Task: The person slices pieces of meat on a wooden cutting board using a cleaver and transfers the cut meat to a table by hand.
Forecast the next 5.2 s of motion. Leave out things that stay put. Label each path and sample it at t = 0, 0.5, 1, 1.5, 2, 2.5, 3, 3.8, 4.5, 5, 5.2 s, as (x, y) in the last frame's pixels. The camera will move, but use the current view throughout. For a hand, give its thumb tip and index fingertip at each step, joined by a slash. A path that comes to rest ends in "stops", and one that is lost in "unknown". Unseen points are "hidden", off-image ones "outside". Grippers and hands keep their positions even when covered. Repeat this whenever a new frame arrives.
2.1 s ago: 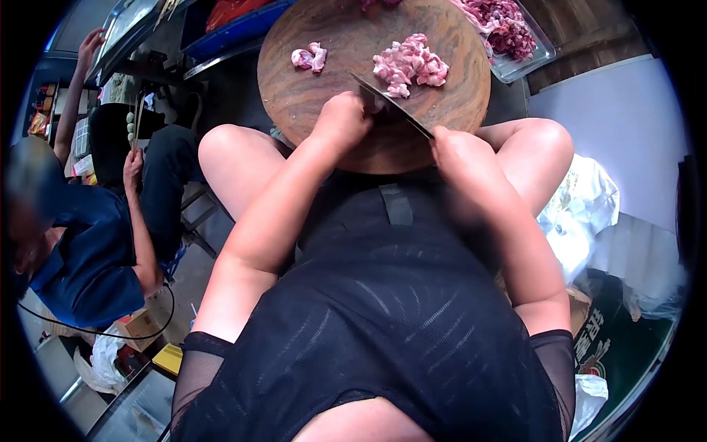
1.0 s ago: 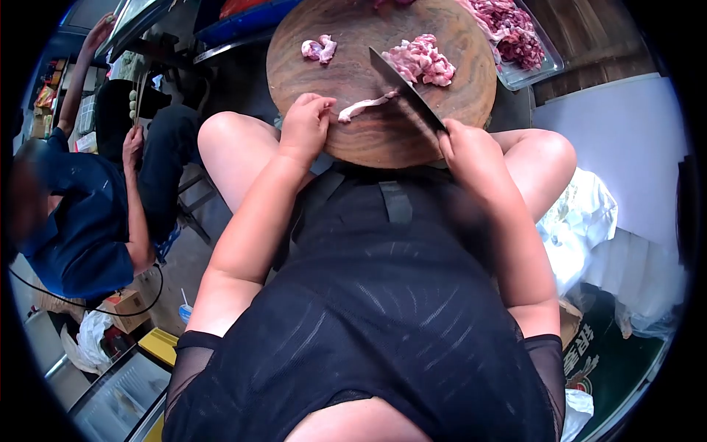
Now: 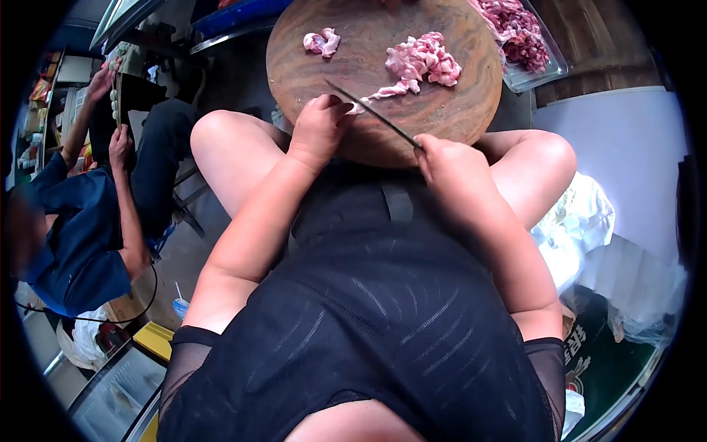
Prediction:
cleaver with wooden handle: (372, 114) (327, 89) (446, 84) (422, 103) (432, 99) (408, 95) (362, 73) (390, 104) (398, 86) (372, 111) (348, 91)
strip of fatty meat: (330, 42) (330, 42) (330, 42) (330, 45) (397, 72) (369, 97) (379, 82) (368, 94) (357, 101) (363, 98) (360, 93)
left hand: (348, 117)/(348, 107) (349, 115)/(354, 102) (380, 80)/(395, 56) (329, 61)/(319, 59) (373, 62)/(377, 65) (341, 90)/(345, 85) (374, 94)/(382, 85) (360, 97)/(359, 90) (328, 91)/(331, 83) (349, 104)/(355, 100) (352, 102)/(360, 93)
right hand: (424, 151)/(427, 151) (385, 125)/(384, 127) (475, 131)/(474, 132) (451, 139)/(456, 145) (454, 137)/(456, 147) (444, 143)/(447, 140) (409, 117)/(408, 119) (435, 148)/(440, 151) (436, 125)/(441, 128) (425, 155)/(427, 158) (398, 131)/(398, 134)

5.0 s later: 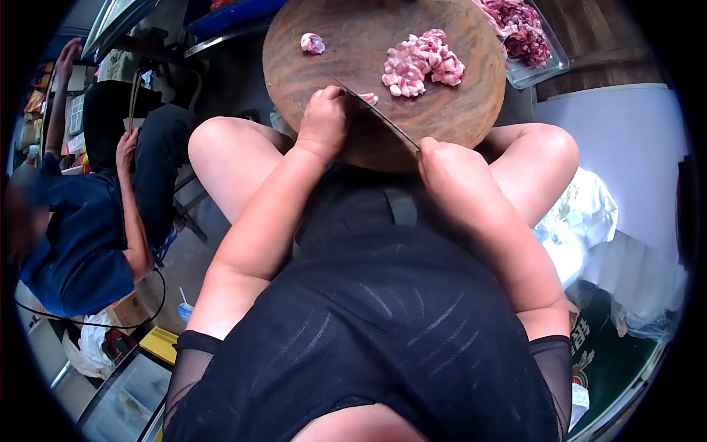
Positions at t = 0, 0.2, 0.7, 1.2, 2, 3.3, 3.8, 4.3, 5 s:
cleaver with wooden handle: (376, 114) (351, 94) (422, 95) (422, 106) (420, 107) (426, 123) (431, 108) (410, 109) (394, 115)
strip of fatty meat: (366, 99) (362, 95) (350, 107) (371, 96) (374, 98) hidden hidden hidden hidden
strip of fatty meat: (313, 43) (313, 43) (313, 43) (313, 43) (313, 43) (313, 43) (380, 57) (367, 100) (382, 98)
left hand: (351, 106)/(357, 102) (354, 104)/(362, 95) (344, 115)/(339, 94) (359, 103)/(365, 90) (370, 100)/(368, 98) (310, 42)/(301, 41) (362, 62)/(362, 58) (343, 104)/(342, 96) (367, 105)/(371, 97)
right hand: (431, 158)/(433, 161) (403, 135)/(403, 136) (452, 137)/(457, 140) (453, 148)/(458, 153) (450, 150)/(456, 155) (463, 172)/(467, 178) (460, 153)/(465, 156) (441, 145)/(445, 155) (444, 150)/(446, 151)

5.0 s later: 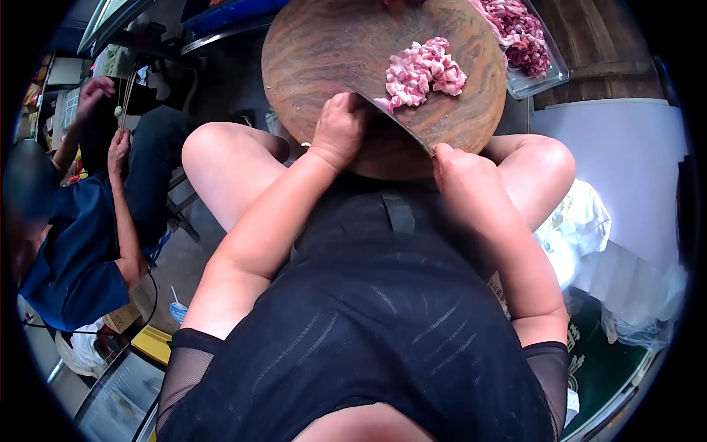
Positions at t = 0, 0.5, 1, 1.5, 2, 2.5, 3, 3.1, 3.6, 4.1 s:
cleaver with wooden handle: (394, 125) (351, 57) (440, 97) (378, 118) (381, 61) (369, 126) (327, 91) (329, 88) (502, 94) (441, 85)
pile of diced meat: (423, 72) (423, 72) (423, 72) (423, 72) (423, 72) (423, 72) (423, 72) (423, 72) (438, 73) (433, 48)
strip of fatty meat: (382, 106) (376, 103) (366, 106) (371, 103) (351, 111) (359, 108) (350, 99) hidden hidden hidden
left hand: (367, 113)/(371, 105) (369, 115)/(380, 106) (367, 110)/(368, 86) (361, 112)/(369, 105) (345, 121)/(332, 88) (347, 117)/(348, 112) (345, 123)/(347, 119) (342, 121)/(342, 114) (395, 66)/(398, 45) (444, 70)/(425, 27)
right hand: (444, 163)/(445, 163) (386, 86)/(396, 87) (469, 150)/(473, 149) (434, 158)/(435, 160) (421, 108)/(423, 108) (422, 169)/(423, 169) (368, 124)/(367, 124) (379, 116)/(380, 116) (501, 126)/(500, 134) (438, 118)/(439, 127)

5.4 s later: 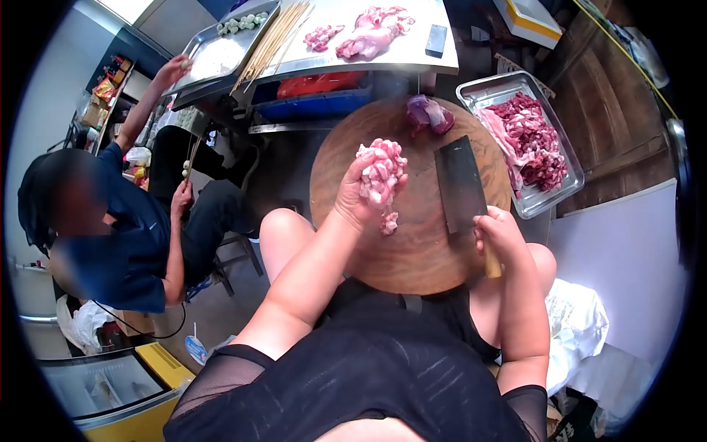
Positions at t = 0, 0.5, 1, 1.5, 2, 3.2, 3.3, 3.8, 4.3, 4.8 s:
pile of diced meat: (382, 170) (380, 173) (387, 176) (374, 127) outside outside (331, 28) stops
left hand: (369, 152)/(387, 144) (367, 154)/(382, 147) (365, 149)/(390, 139) (345, 96)/(370, 88) outside outside outside (330, 14)/(318, 5) outside (425, 200)/(426, 180)

